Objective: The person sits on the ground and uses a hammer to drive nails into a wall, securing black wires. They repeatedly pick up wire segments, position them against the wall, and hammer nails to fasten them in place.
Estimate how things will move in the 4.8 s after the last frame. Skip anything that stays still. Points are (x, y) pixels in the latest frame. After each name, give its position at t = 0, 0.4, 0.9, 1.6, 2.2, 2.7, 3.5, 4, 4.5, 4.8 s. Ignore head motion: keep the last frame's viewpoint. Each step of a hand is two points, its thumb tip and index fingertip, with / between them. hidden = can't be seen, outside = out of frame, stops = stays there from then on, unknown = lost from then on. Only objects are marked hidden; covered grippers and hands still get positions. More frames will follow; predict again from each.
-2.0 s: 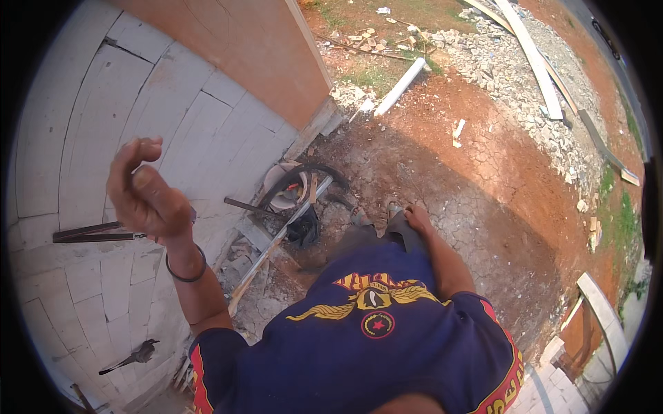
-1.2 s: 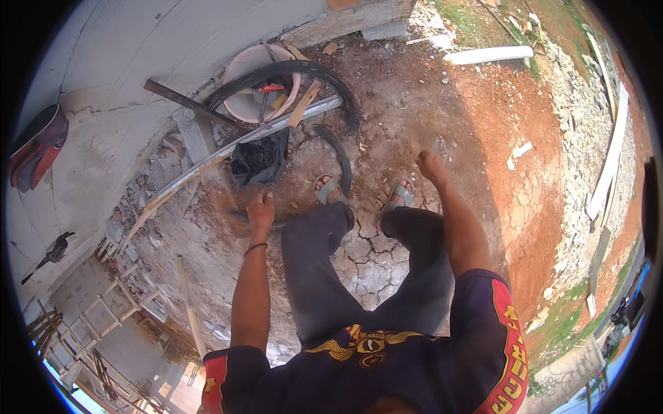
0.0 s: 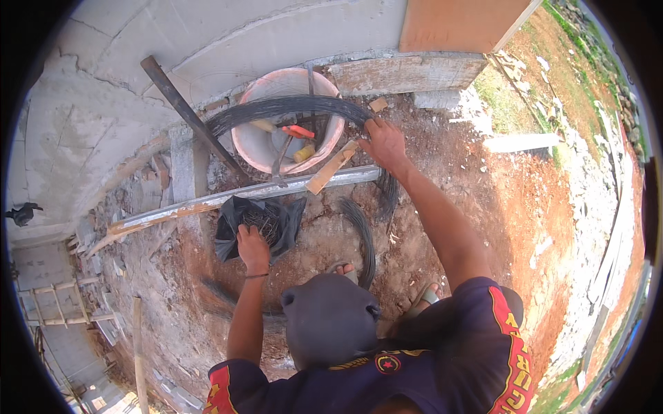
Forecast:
steel nail: hidden hidden hidden hidden hidden (475, 202) (497, 277) (471, 273) (439, 280) (433, 288)
thin black tie wire piece: hidden hidden hidden (354, 135) (507, 95) (499, 264) (465, 325) (462, 299) (441, 301) (438, 305)
left hand: (256, 235)/(254, 230) (265, 184)/(263, 183) (312, 134)/(313, 121) (330, 135)/(336, 114) (314, 109)/(317, 92) (496, 214)/(509, 224) (507, 289)/(509, 296) (486, 285)/(486, 279) (450, 293)/(447, 287) (446, 297)/(442, 293)
right hand: (363, 137)/(368, 129) (364, 129)/(368, 124) (359, 133)/(362, 135) (357, 134)/(360, 146) (505, 82)/(504, 86) (506, 275)/(501, 266) (477, 325)/(488, 305) (450, 308)/(443, 302) (442, 307)/(433, 304) (438, 311)/(432, 309)

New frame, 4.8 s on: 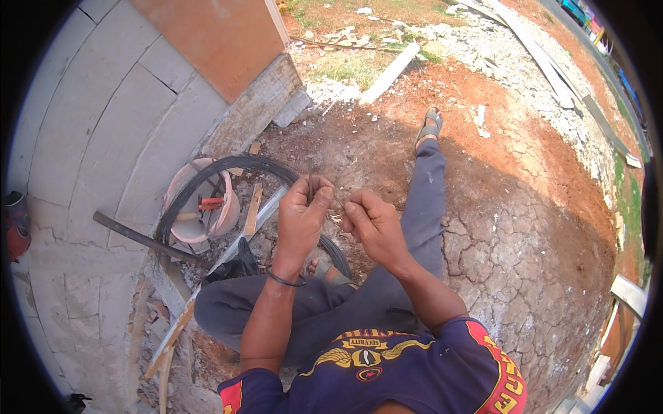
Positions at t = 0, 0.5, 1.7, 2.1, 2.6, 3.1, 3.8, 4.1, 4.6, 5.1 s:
steel nail: (311, 190) (316, 216) (331, 228) (328, 237) (326, 230) (322, 225) (312, 199) (314, 199) (323, 241) (320, 231)
thin black tie wire piece: (340, 201) (334, 222) (338, 228) (328, 230) (331, 230) (328, 231) (316, 206) (320, 204) (326, 241) (330, 235)
left hand: (328, 186)/(329, 189) (308, 220)/(312, 207) (331, 236)/(321, 233) (334, 250)/(322, 241) (329, 235)/(311, 231) (329, 232)/(328, 242) (301, 193)/(314, 218) (303, 201)/(318, 225) (325, 239)/(315, 233) (312, 230)/(325, 239)
right hand: (349, 206)/(345, 210) (363, 233)/(352, 227) (350, 238)/(341, 226) (342, 242)/(344, 235) (348, 241)/(351, 235) (329, 237)/(327, 226) (337, 217)/(323, 193) (339, 214)/(328, 196) (334, 254)/(329, 247) (339, 249)/(343, 231)

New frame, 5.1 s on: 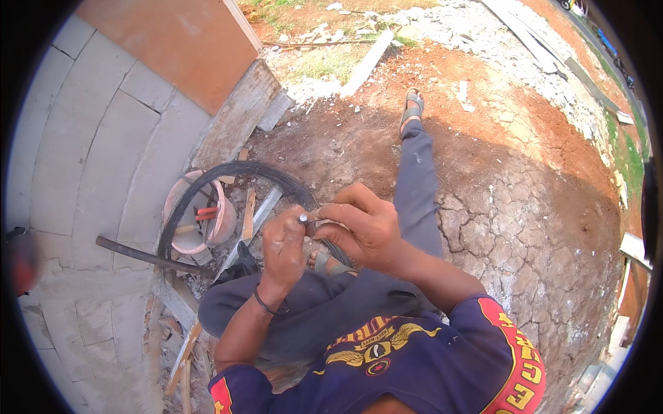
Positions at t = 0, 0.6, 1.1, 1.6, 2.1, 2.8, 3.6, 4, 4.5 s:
steel nail: (302, 218) (313, 221) (313, 261) (239, 179) (186, 109) hidden hidden hidden hidden
thin black tie wire piece: (312, 220) (320, 225) (319, 264) (296, 196) (274, 124) hidden hidden hidden hidden
left hand: (293, 216)/(311, 226) (308, 215)/(317, 222) (311, 263)/(284, 246) (319, 303)/(325, 297) (178, 102)/(188, 126) (263, 159)/(274, 169) (287, 191)/(282, 179) (197, 224)/(196, 226) (209, 226)/(209, 226)
right hand: (322, 232)/(323, 214) (319, 216)/(321, 221) (310, 248)/(323, 263) (310, 303)/(322, 308) (366, 160)/(359, 150) (451, 163)/(449, 159) (463, 157)/(462, 151) (442, 154)/(440, 140) (253, 167)/(251, 164)

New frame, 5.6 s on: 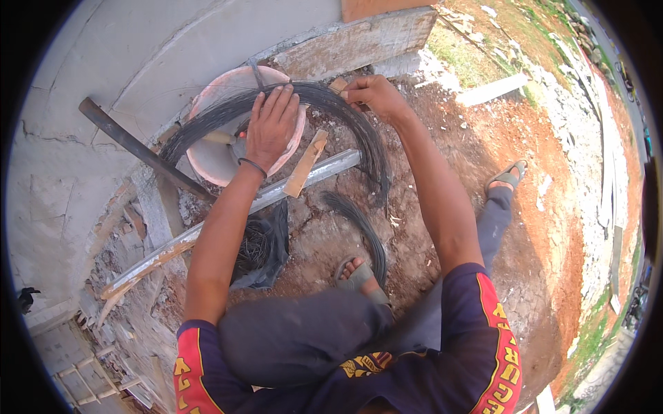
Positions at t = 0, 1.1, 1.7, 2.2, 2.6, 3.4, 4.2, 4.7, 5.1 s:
bunch of thin black tie wire strands: (337, 91) (333, 89) (579, 138) outside (543, 189) (506, 307) (530, 304) (512, 299) (513, 307)
left hand: (291, 116)/(296, 95) (285, 113)/(277, 88) (289, 116)/(259, 85) outside/(509, 14) (508, 231)/(512, 235) (461, 313)/(461, 310) (250, 225)/(250, 229) (258, 250)/(244, 238) (262, 243)/(256, 239)
right hand: (343, 95)/(346, 100) (339, 92)/(339, 102) (588, 124)/(576, 120) (445, 247)/(446, 238) (439, 286)/(439, 258) (550, 311)/(590, 267) (551, 306)/(534, 275) (525, 300)/(506, 275) (516, 312)/(498, 291)

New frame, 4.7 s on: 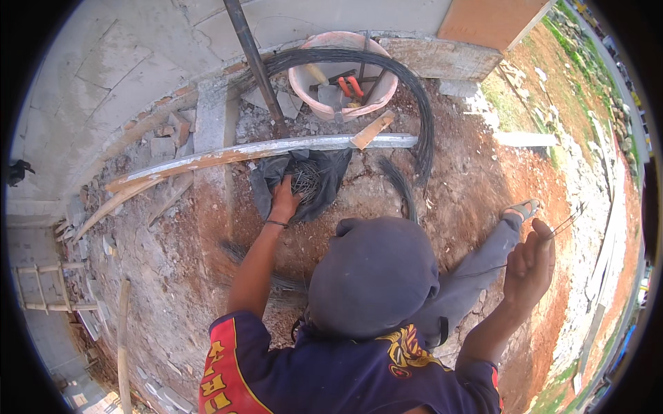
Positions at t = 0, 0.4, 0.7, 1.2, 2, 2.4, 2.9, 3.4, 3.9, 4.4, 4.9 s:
bunch of thin black tie wire strands: (539, 238) (542, 240) (545, 248) (509, 220) (500, 242) (492, 252) (505, 233) (527, 212) (521, 208) (522, 219) (529, 215)
steel nail: hidden hidden (292, 171) (477, 105) (486, 242) (479, 259) (502, 223) (527, 202) (522, 199) (521, 208) (526, 204)
left hand: (298, 191)/(290, 175) (303, 188)/(297, 183) (296, 170)/(289, 172) (454, 110)/(456, 122) (479, 237)/(488, 235) (474, 268)/(481, 251) (493, 228)/(498, 215) (538, 224)/(508, 211) (523, 201)/(513, 196) (523, 208)/(507, 214) (526, 203)/(514, 213)
right hand: (548, 239)/(535, 219) (544, 244)/(531, 225) (544, 252)/(533, 235) (517, 240)/(516, 223) (512, 267)/(510, 256) (506, 269)/(505, 260) (509, 258)/(513, 252) (515, 229)/(520, 218) (509, 234)/(531, 219) (517, 249)/(533, 234) (523, 242)/(540, 231)

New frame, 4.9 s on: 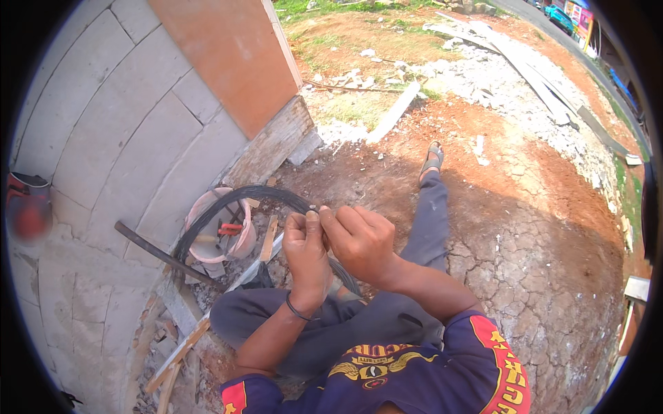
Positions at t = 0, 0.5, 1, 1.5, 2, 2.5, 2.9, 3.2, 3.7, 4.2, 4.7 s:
bunch of thin black tie wire strands: (317, 213) (328, 222) (325, 280) (324, 256) (391, 179) (324, 213) (328, 239) (337, 240) (337, 236) (331, 241) (314, 221)
steel nail: (313, 208) (324, 216) (321, 285) (320, 254) (320, 229) (320, 208) (325, 237) (337, 235) (334, 230) (327, 241) (273, 207)
left hand: (310, 209)/(312, 223) (319, 218)/(318, 228) (332, 309)/(308, 286) (315, 272)/(307, 267) (312, 248)/(314, 251) (314, 219)/(317, 216) (317, 236)/(320, 231) (330, 240)/(331, 236) (332, 241)/(332, 238) (324, 244)/(323, 241) (268, 210)/(269, 204)
right hand: (332, 231)/(329, 213) (339, 226)/(333, 216) (337, 306)/(332, 299) (334, 273)/(338, 267) (326, 258)/(331, 252) (333, 216)/(330, 210) (337, 245)/(331, 240) (345, 248)/(336, 242) (333, 237)/(344, 228) (335, 245)/(335, 254) (333, 231)/(327, 238)

